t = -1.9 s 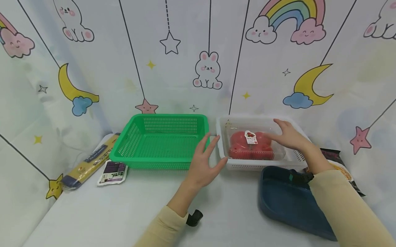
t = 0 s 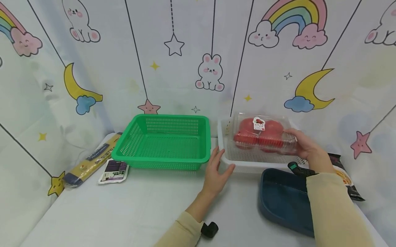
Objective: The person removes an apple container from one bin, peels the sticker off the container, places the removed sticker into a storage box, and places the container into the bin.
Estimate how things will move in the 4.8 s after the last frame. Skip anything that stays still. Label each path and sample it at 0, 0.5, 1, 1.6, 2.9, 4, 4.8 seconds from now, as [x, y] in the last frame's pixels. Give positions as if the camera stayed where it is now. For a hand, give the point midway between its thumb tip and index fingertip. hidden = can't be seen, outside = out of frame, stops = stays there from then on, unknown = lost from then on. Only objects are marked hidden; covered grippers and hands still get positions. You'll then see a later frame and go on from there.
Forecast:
clear plastic container of red fruit: [261, 133] [254, 127] [224, 159] [203, 187] [201, 193] stops
white fruit label sticker: [259, 123] [252, 116] [222, 148] [201, 175] [200, 182] stops
left hand: [231, 157] [211, 153] [183, 158] [163, 180] [169, 185] [176, 181] [183, 186]
right hand: [283, 130] [281, 124] [260, 154] [241, 174] [234, 185] [238, 159] [203, 165]

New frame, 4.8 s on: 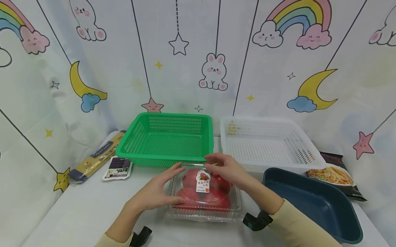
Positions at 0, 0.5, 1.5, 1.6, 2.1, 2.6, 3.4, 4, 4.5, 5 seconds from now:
white fruit label sticker: [203, 181] [203, 181] [203, 183] [203, 183] [203, 182] [204, 181] [227, 165] [267, 179] [277, 195] [272, 194]
right hand: [206, 164] [203, 170] [202, 176] [202, 176] [203, 175] [205, 173] [233, 156] [273, 169] [279, 186] [278, 188]

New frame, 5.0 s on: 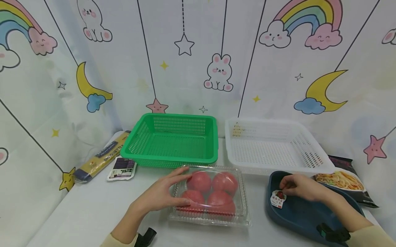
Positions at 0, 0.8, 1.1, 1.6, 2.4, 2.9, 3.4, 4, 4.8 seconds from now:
clear plastic container of red fruit: [209, 195] [209, 195] [209, 195] [209, 195] [209, 195] [210, 194] [209, 195] [210, 197] [215, 181]
right hand: [284, 192] [286, 177] [273, 172] [246, 177] [243, 185] [240, 188] [242, 189] [245, 191] [253, 175]

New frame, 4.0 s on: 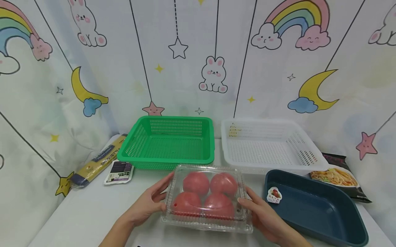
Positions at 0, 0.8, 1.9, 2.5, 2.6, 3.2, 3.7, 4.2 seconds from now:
clear plastic container of red fruit: [207, 197] [211, 181] [206, 140] [194, 132] [193, 132] [182, 130] [174, 132] [170, 133]
left hand: [171, 187] [168, 173] [139, 166] [132, 162] [132, 161] [136, 161] stops
right hand: [242, 190] [248, 174] [236, 136] [222, 128] [220, 127] [207, 125] [197, 125] [192, 127]

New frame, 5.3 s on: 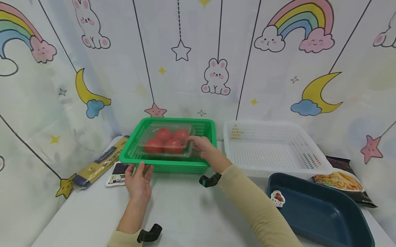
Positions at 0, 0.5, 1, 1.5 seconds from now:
right hand: [189, 139] [190, 138] [194, 136] [203, 132]

